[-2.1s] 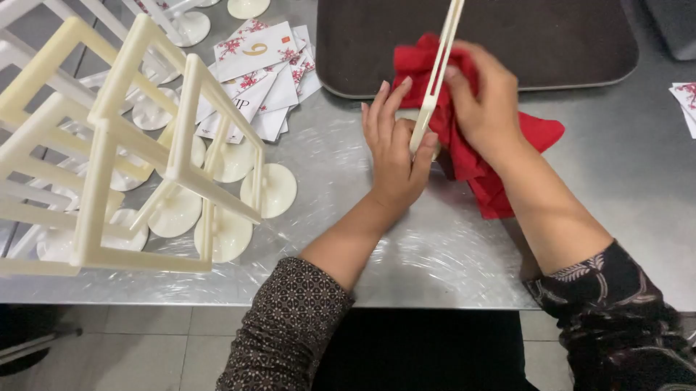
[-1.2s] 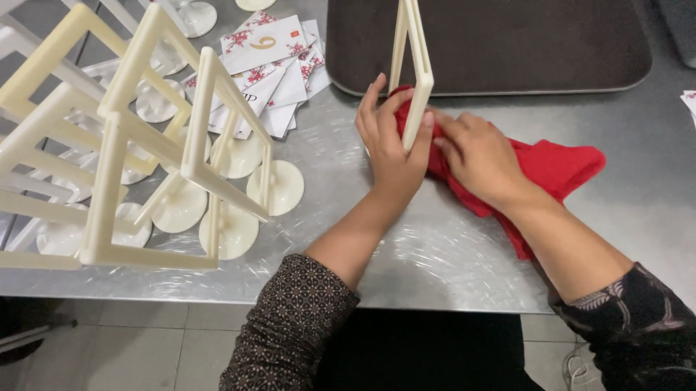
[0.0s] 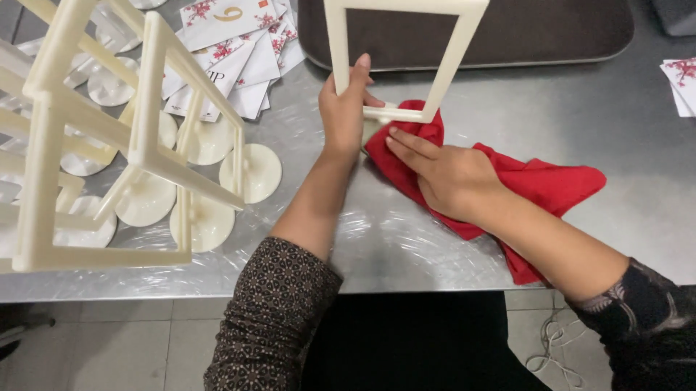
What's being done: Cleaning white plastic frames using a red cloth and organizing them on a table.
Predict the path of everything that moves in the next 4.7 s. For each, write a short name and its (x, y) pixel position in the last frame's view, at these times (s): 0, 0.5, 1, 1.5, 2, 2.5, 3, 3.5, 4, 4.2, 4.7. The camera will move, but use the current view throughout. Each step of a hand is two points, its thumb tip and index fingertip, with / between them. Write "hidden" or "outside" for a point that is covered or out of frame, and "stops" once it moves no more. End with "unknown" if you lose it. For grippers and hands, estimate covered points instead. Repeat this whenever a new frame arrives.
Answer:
red cloth: (489, 185) (487, 172) (476, 161) (487, 174) (500, 199) (486, 167) (490, 180) (495, 192) (478, 172) (491, 193) (480, 179)
white plastic frame stand: (397, 60) (380, 110) (370, 119) (377, 122) (389, 121) (390, 115) (386, 114) (380, 117) (371, 117) (372, 119) (388, 114)
left hand: (366, 59)/(368, 83) (390, 84)/(394, 89) (365, 72)/(364, 84) (371, 67)/(363, 93) (369, 60)/(349, 89) (359, 57)/(347, 86) (358, 53)/(345, 85) (362, 55)/(352, 84) (364, 65)/(345, 87) (366, 65)/(350, 89) (356, 61)/(348, 87)
right hand: (418, 172)/(389, 140) (420, 159)/(393, 139) (384, 139)/(390, 141) (396, 154)/(379, 150) (434, 190)/(400, 180) (405, 145)/(377, 129) (405, 153)/(378, 142) (423, 177)/(389, 162) (400, 150)/(380, 139) (422, 175)/(388, 160) (401, 151)/(373, 135)

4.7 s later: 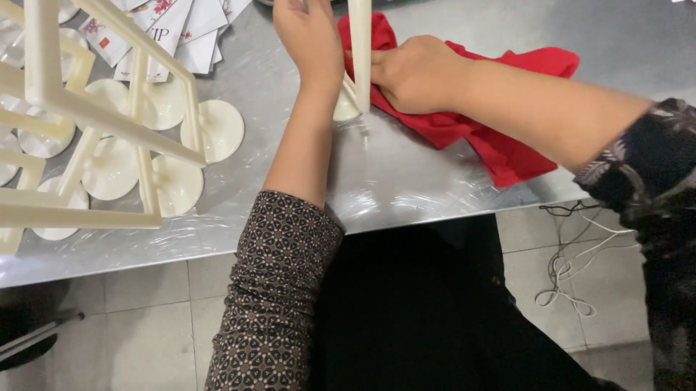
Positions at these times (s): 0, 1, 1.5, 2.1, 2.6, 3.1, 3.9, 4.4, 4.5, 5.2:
red cloth: (470, 100) (457, 118) (452, 119) (472, 113) (468, 110) (474, 121) (472, 92) (481, 128) (477, 120) (447, 151)
white plastic frame stand: (357, 38) (348, 22) (340, 16) (333, 9) (338, 2) (354, 8) (348, 5) (352, 0) (355, 4) outside
left hand: outside/(306, 11) (375, 24)/(348, 5) unknown
right hand: (380, 82)/(349, 72) (367, 90)/(371, 90) (369, 97)/(327, 81) (403, 92)/(355, 77) (386, 116)/(345, 99) (384, 99)/(354, 92) (395, 64)/(364, 46) (405, 90)/(379, 64) (400, 79)/(368, 50) (359, 143)/(365, 152)

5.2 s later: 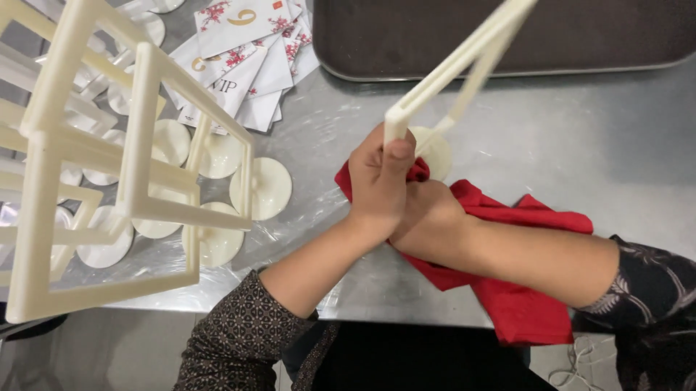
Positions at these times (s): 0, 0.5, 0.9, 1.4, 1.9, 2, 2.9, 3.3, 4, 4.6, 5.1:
red cloth: (484, 239) (538, 240) (537, 207) (571, 236) (502, 241) (505, 243) (531, 200) (502, 188) (599, 194) (613, 211) (564, 199)
white plastic frame stand: (446, 92) (455, 103) (452, 136) (439, 130) (454, 103) (453, 103) (416, 126) (420, 131) (384, 90) (587, 26) (562, 33)
left hand: (403, 139)/(409, 161) (384, 132)/(392, 165) (370, 107)/(377, 145) (362, 103)/(367, 150) (397, 130)/(401, 164) (393, 126)/(396, 163) (320, 85)/(343, 133) (324, 87)/(356, 137) (322, 108)/(342, 141) (530, 56)/(508, 94) (497, 9)/(472, 74)
right hand: (392, 212)/(396, 220) (466, 201)/(433, 190) (444, 173)/(400, 164) (481, 210)/(454, 203) (400, 212)/(399, 208) (411, 212)/(403, 207) (440, 166)/(402, 163) (398, 152)/(365, 164) (546, 131)/(543, 133) (506, 149)/(518, 111) (431, 160)/(445, 136)

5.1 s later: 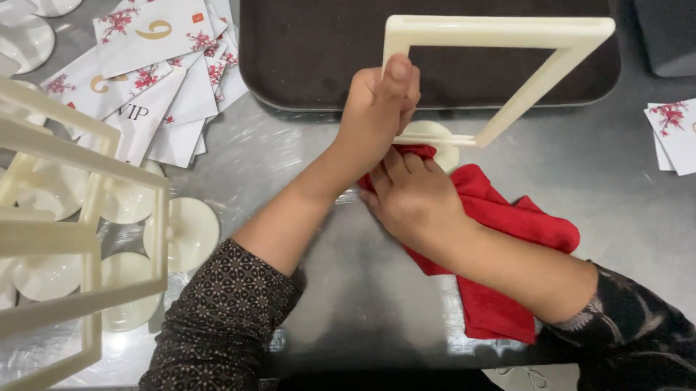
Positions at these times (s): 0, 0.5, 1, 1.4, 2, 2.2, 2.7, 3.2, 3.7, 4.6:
red cloth: (489, 234) (513, 230) (489, 217) (500, 239) (469, 230) (469, 230) (478, 231) (494, 215) (473, 230) (478, 232)
white plastic frame stand: (473, 87) (429, 113) (369, 127) (367, 124) (296, 91) (286, 103) (344, 108) (366, 111) (298, 125) (323, 123)
left hand: (407, 61)/(392, 117) (390, 66)/(354, 102) (442, 77)/(391, 103) (347, 43)/(354, 78) (313, 110)/(319, 164) (374, 114)/(367, 156) (379, 143)/(360, 191) (346, 175)/(305, 191) (201, 87)/(259, 114) (234, 75)/(286, 112)
right hand: (364, 191)/(377, 167) (424, 186)/(400, 150) (384, 177)/(384, 184) (402, 216)/(370, 189) (360, 200)/(332, 159) (345, 197)/(357, 191) (362, 217)/(367, 209) (405, 185)/(373, 175) (374, 213)/(340, 198) (379, 206)/(346, 180)

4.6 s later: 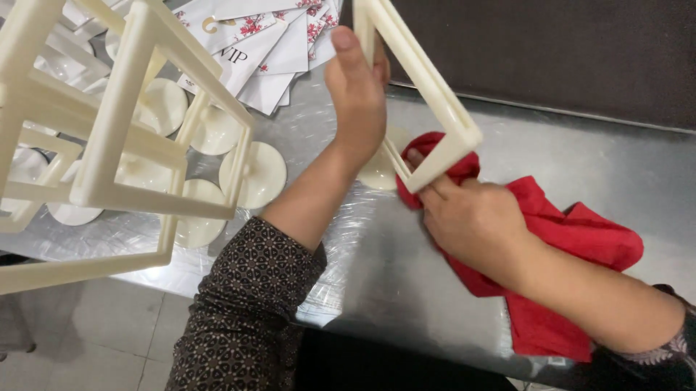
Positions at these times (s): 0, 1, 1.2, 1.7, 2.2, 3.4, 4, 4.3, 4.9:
red cloth: (527, 244) (518, 255) (514, 235) (498, 231) (498, 231) (493, 231) (488, 236) (501, 236) (538, 224)
white plastic frame stand: (408, 98) (393, 60) (422, 80) (339, 57) outside hidden hidden hidden hidden
left hand: (343, 33)/(373, 81) (321, 65)/(341, 93) (330, 54)/(350, 90) (251, 57)/(291, 92) (343, 85)/(304, 31) (451, 232)/(470, 173) (450, 238)/(468, 179) (448, 237)/(470, 176) outside/(295, 348)
right hand: (434, 194)/(407, 162) (415, 202)/(406, 153) (428, 170)/(410, 134) (429, 176)/(433, 149) (507, 70)/(495, 67) unknown

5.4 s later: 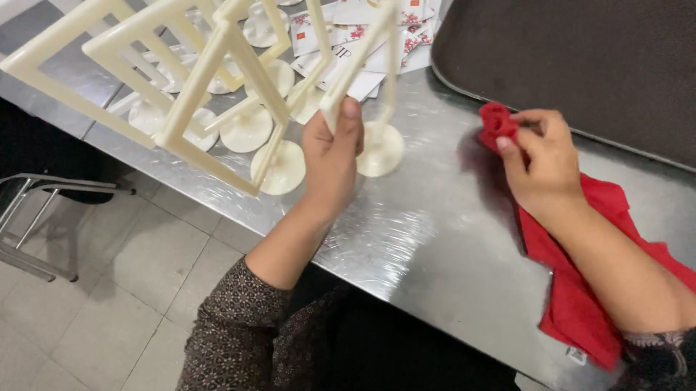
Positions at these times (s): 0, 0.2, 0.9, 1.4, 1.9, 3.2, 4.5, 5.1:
red cloth: (571, 239) (587, 248) (531, 248) (592, 289) (568, 248) (538, 252) (583, 284) (511, 241)
white plastic frame stand: (368, 76) (495, 84) (545, 88) (550, 120) (490, 152) (555, 77) (561, 115) (552, 86)
left hand: (350, 104)/(344, 142) (474, 89)/(459, 126) (540, 91)/(511, 126) (517, 63)/(465, 93) (507, 36)/(487, 93) (537, 40)/(536, 54) (540, 51)/(528, 71) (535, 54)/(533, 67)
right hand: (505, 140)/(504, 145) (482, 160)/(491, 151) (428, 201)/(424, 199) (489, 239)/(482, 194) (448, 193)/(437, 157) (442, 155)/(447, 147) (470, 216)/(495, 162) (422, 161)/(424, 150)

